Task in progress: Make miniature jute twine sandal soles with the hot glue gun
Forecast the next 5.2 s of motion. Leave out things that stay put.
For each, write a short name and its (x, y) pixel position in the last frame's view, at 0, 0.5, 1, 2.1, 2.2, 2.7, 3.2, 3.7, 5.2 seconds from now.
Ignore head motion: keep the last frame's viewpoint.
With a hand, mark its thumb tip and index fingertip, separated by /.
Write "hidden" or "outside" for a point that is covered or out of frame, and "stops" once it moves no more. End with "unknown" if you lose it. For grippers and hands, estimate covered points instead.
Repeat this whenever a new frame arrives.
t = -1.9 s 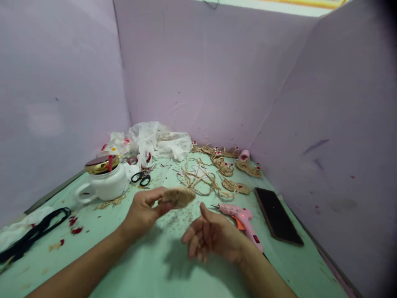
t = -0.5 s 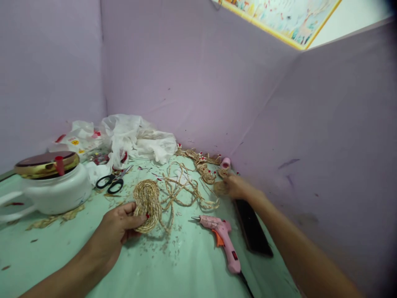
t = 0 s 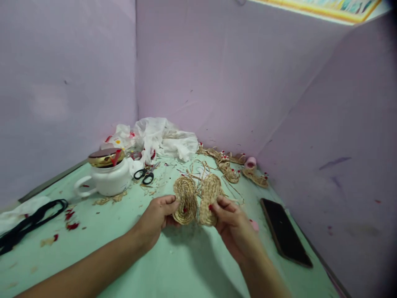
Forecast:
coiled jute sole with red mark: (210, 199) (204, 203) (194, 207) (199, 214) (199, 214) (194, 208) (196, 205) (195, 207) (200, 217)
left hand: (186, 202)/(185, 209) (188, 204)/(187, 212) (190, 205)/(191, 213) (198, 225)/(203, 212) (198, 225)/(203, 212) (191, 213)/(197, 206) (197, 211)/(199, 211) (199, 215)/(196, 212) (202, 226)/(198, 221)
right hand: (213, 203)/(212, 197) (208, 206)/(209, 202) (196, 212)/(203, 210) (209, 202)/(204, 193) (209, 202)/(203, 195) (201, 208)/(196, 198) (201, 206)/(197, 197) (201, 206)/(197, 196) (211, 203)/(207, 193)

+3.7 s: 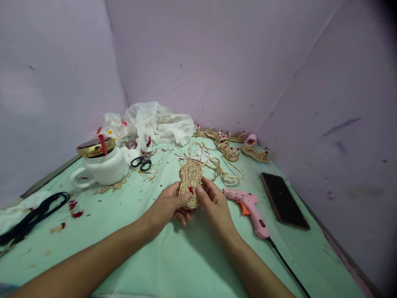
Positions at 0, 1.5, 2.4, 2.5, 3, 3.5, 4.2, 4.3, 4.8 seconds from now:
coiled jute sole with trailing twine: hidden hidden hidden hidden hidden (178, 197) (181, 185) stops
coiled jute sole with red mark: (190, 185) (195, 195) (193, 187) (189, 184) (190, 189) (188, 190) (197, 185) (199, 185) (193, 186)
left hand: (195, 193)/(193, 191) (199, 202)/(196, 199) (191, 194)/(193, 194) (187, 190)/(191, 190) (187, 185)/(195, 181) (186, 185)/(190, 184) (185, 184)/(189, 184) stops
right hand: (196, 185)/(193, 176) (206, 180)/(202, 172) (213, 176)/(210, 172) (213, 177)/(210, 174) (195, 192)/(199, 187) (192, 197)/(197, 187) (206, 184)/(206, 183) (208, 182)/(205, 181) (204, 188)/(205, 180)

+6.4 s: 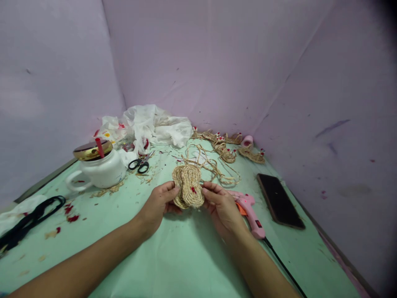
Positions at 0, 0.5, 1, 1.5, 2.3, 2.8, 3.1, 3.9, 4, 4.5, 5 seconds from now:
coiled jute sole with red mark: (192, 186) (195, 186) (206, 178) (211, 174) (197, 183) (205, 178) (202, 179) (198, 182) (201, 180) (220, 168) (221, 167)
left hand: (183, 188)/(187, 190) (183, 187)/(187, 192) (182, 188)/(185, 192) (182, 187)/(182, 193) stops
right hand: (201, 189)/(206, 185) (203, 187)/(208, 184) (212, 181)/(218, 180) (218, 178)/(225, 178) (206, 184)/(211, 184) (211, 181)/(217, 182) (210, 182)/(216, 182) (206, 184)/(212, 184) (208, 183)/(214, 183) (224, 171)/(231, 171) unknown

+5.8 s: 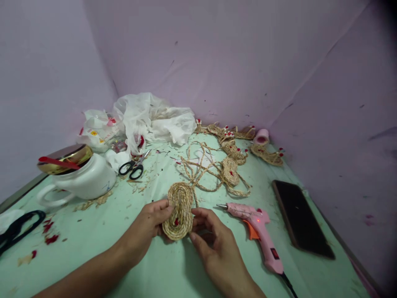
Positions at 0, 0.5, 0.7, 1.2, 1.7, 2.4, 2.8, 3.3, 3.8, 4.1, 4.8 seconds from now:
coiled jute sole with trailing twine: (179, 211) (178, 212) (177, 209) (177, 206) (176, 205) (167, 213) (172, 210) (178, 205) (183, 200) (185, 197) (186, 198)
coiled jute sole with red mark: (230, 171) (230, 171) (230, 171) (230, 170) (216, 199) (184, 209) (180, 207) (181, 208) (184, 215) stops
left hand: (179, 207)/(186, 210) (179, 207)/(185, 209) (178, 205)/(184, 208) (179, 201)/(184, 206) (176, 201)/(181, 207) (175, 202)/(182, 206) (172, 198)/(176, 209) (181, 214)/(185, 208) (183, 230)/(185, 227) (185, 233)/(179, 237) (184, 230)/(177, 233)
right hand: (191, 233)/(189, 213) (189, 232)/(186, 213) (209, 220)/(210, 201) (223, 170)/(235, 168) (215, 188)/(213, 187) (187, 211)/(193, 210) (183, 207)/(191, 209) (186, 205)/(194, 197) (185, 216)/(186, 206) (189, 215)/(188, 205) (189, 216)/(188, 207)

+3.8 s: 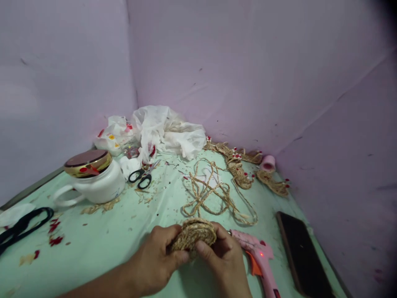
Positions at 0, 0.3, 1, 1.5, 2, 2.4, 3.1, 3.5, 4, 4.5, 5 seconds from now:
coiled jute sole with red mark: (192, 238) (193, 237) (192, 239) (180, 217) (182, 220) (181, 222) (179, 233) outside (183, 237) (199, 244) (199, 249)
loose braided jute twine: (211, 190) (211, 190) (211, 190) (211, 190) (211, 190) (214, 191) (214, 192) (213, 196) (214, 200) stops
left hand: (189, 254)/(189, 250) (191, 259)/(184, 260) (193, 256)/(183, 257) (183, 217)/(182, 221) (188, 224)/(185, 224) (186, 227)/(184, 224) (178, 241)/(175, 242) outside (186, 249)/(182, 248) (191, 255)/(188, 260) (193, 254)/(187, 264)
right hand: (196, 241)/(195, 229) (200, 241)/(197, 229) (200, 242)/(197, 230) (197, 234)/(193, 224) (192, 246)/(188, 231) (191, 250)/(189, 232) (207, 244)/(200, 243) (236, 221)/(228, 213) (203, 235)/(200, 225) (211, 224)/(209, 226) (206, 227)/(205, 228)

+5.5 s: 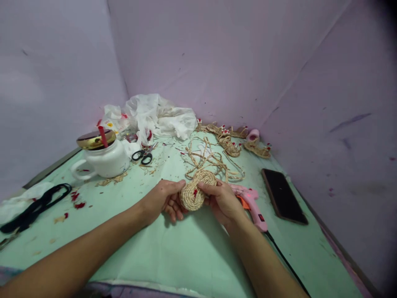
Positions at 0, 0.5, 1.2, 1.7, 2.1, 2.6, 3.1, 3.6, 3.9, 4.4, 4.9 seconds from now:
coiled jute sole with trailing twine: hidden hidden (179, 199) (179, 201) (186, 186) (182, 180) (181, 181) (192, 186) (190, 185) (186, 183) (184, 183)
coiled jute sole with red mark: (197, 190) (195, 192) (192, 194) (191, 201) (203, 181) (195, 177) (192, 180) (199, 183) (198, 186) (206, 182) (201, 181)
left hand: (189, 182)/(190, 202) (188, 183)/(188, 200) (186, 187)/(196, 192) (186, 189)/(192, 196) (183, 186)/(196, 191) (186, 184)/(195, 178) (187, 185)/(196, 180) (187, 184)/(197, 180) (190, 190)/(192, 181) (187, 183)/(183, 181) (186, 183)/(183, 182)
right hand: (197, 183)/(197, 179) (195, 185)/(196, 180) (194, 186)/(195, 171) (210, 196)/(185, 178) (210, 192)/(200, 171) (190, 187)/(199, 176) (187, 189)/(199, 186) (191, 188)/(191, 178) (194, 190)/(188, 179) (207, 178)/(207, 181) (206, 181)/(206, 181)

